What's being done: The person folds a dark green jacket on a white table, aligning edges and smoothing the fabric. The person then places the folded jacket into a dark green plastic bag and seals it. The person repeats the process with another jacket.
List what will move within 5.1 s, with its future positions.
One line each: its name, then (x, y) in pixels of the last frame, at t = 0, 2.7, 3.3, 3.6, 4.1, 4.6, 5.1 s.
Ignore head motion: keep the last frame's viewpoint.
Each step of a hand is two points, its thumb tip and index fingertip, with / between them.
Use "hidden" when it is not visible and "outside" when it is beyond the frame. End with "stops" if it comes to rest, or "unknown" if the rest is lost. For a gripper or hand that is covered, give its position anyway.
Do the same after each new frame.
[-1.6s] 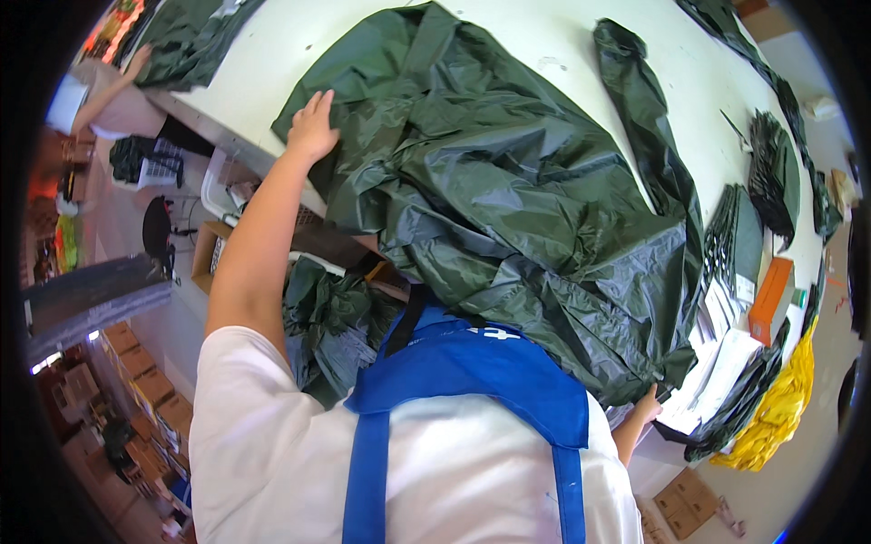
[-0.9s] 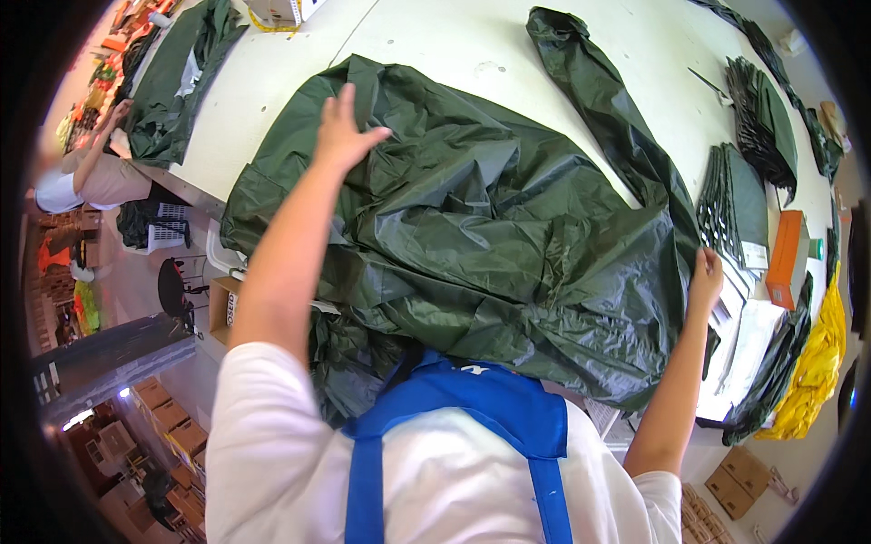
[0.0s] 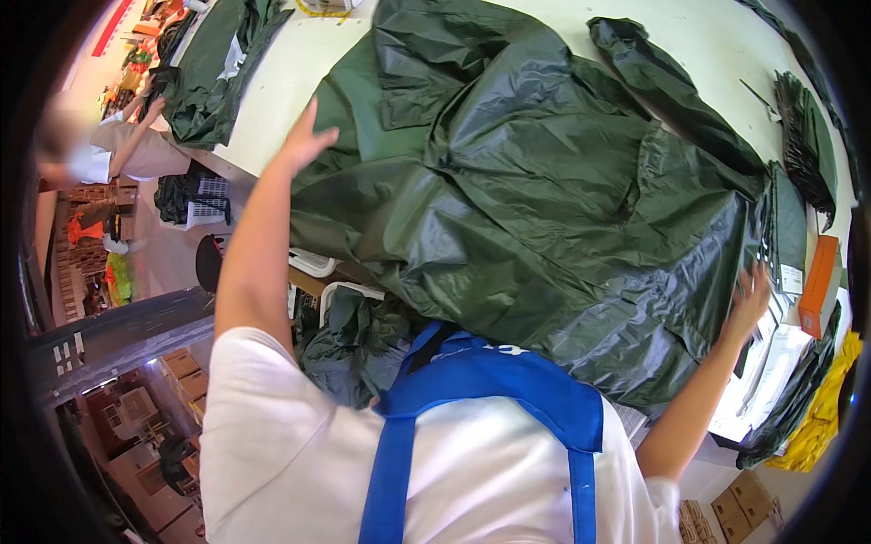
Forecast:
dark green jacket: (524, 197) (588, 55) (553, 156) (547, 157) (529, 150) (566, 182) (587, 199)

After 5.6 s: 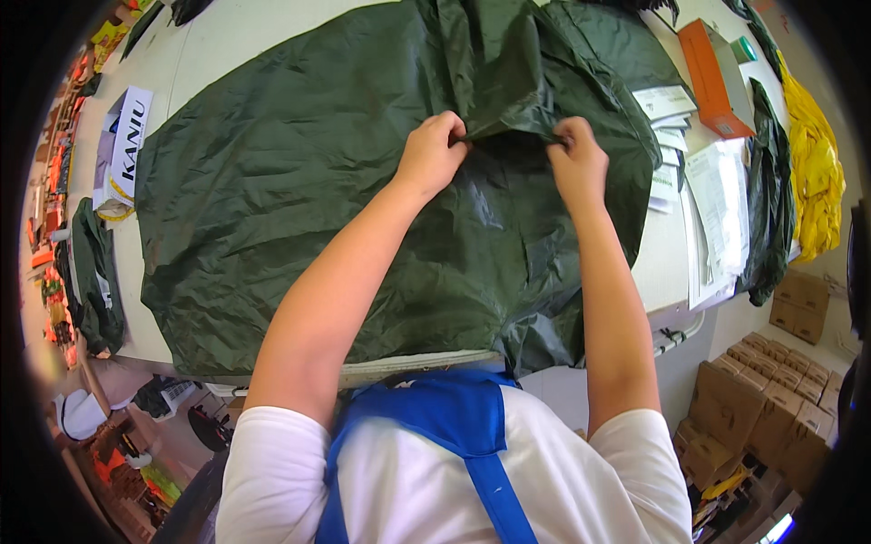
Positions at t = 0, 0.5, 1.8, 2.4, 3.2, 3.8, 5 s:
dark green jacket: (401, 204) (390, 174) (406, 223) (394, 291) (344, 230) (350, 225) (292, 249)
left hand: (462, 147)/(456, 134) (152, 122)/(145, 115) (486, 353)/(513, 330) (492, 347)/(522, 319) (468, 361)/(479, 331) (254, 331)/(245, 321) (290, 380)/(282, 352)
right hand: (557, 144)/(562, 129) (596, 155)/(604, 144) (658, 280)/(673, 278) (582, 410)/(582, 398) (357, 374)/(342, 338) (618, 184)/(614, 175) (308, 365)/(298, 361)

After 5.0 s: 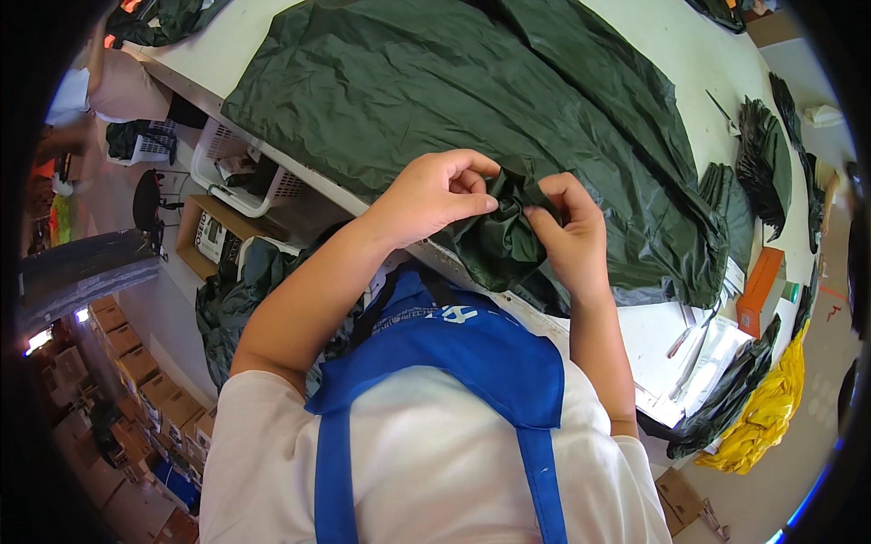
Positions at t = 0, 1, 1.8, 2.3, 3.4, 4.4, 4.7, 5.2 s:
dark green jacket: (497, 122) (499, 137) (486, 135) (469, 122) (437, 105) (486, 148) (474, 152) (461, 151)
left hand: (493, 206)/(499, 179) (399, 121)/(385, 103) (399, 109)/(386, 108) (282, 142)/(255, 141) (240, 136)/(220, 114) (326, 168)/(330, 155) (416, 200)/(424, 166) (274, 173)/(266, 172)
right hand: (529, 210)/(532, 199) (553, 266)/(570, 243) (578, 244)/(604, 227) (577, 331)/(580, 304) (598, 333)/(603, 318) (570, 340)/(566, 308) (568, 341)/(562, 308) (573, 341)/(563, 323)

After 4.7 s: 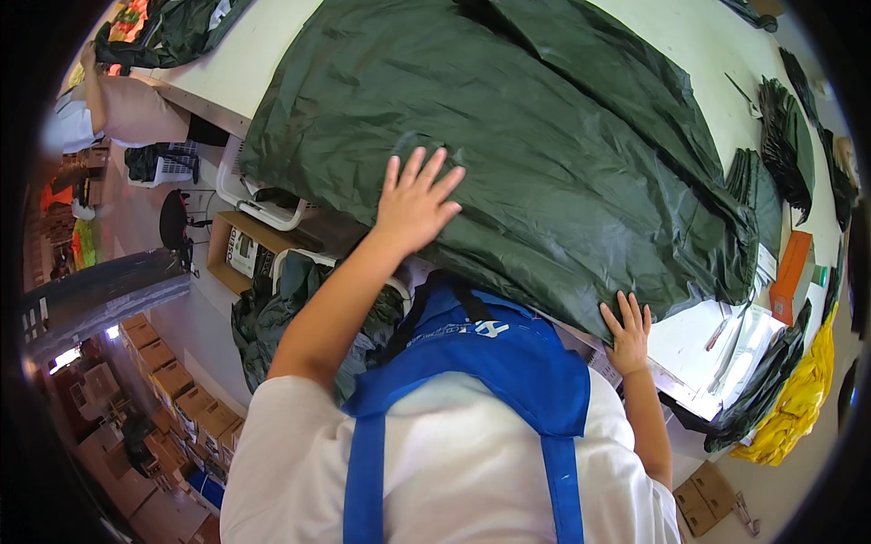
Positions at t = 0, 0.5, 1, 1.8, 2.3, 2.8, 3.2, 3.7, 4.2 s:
dark green jacket: (510, 156) (497, 155) (519, 143) (532, 167) (524, 154) (511, 138) (517, 138) (487, 195) (536, 217)
left hand: (455, 208)/(461, 173) (306, 186)/(297, 186) (395, 53)/(373, 31) (502, 116)/(501, 75) (437, 31)/(422, 28) (460, 22)/(460, 4) (456, 4)/outside (344, 158)/(367, 134) (446, 198)/(461, 152)
right hand: (609, 341)/(603, 308) (614, 341)/(604, 323) (694, 230)/(702, 222) (688, 261)/(695, 254) (664, 145)/(672, 127) (669, 150)/(676, 135) (687, 136)/(685, 124) (618, 320)/(625, 296) (712, 284)/(716, 261)

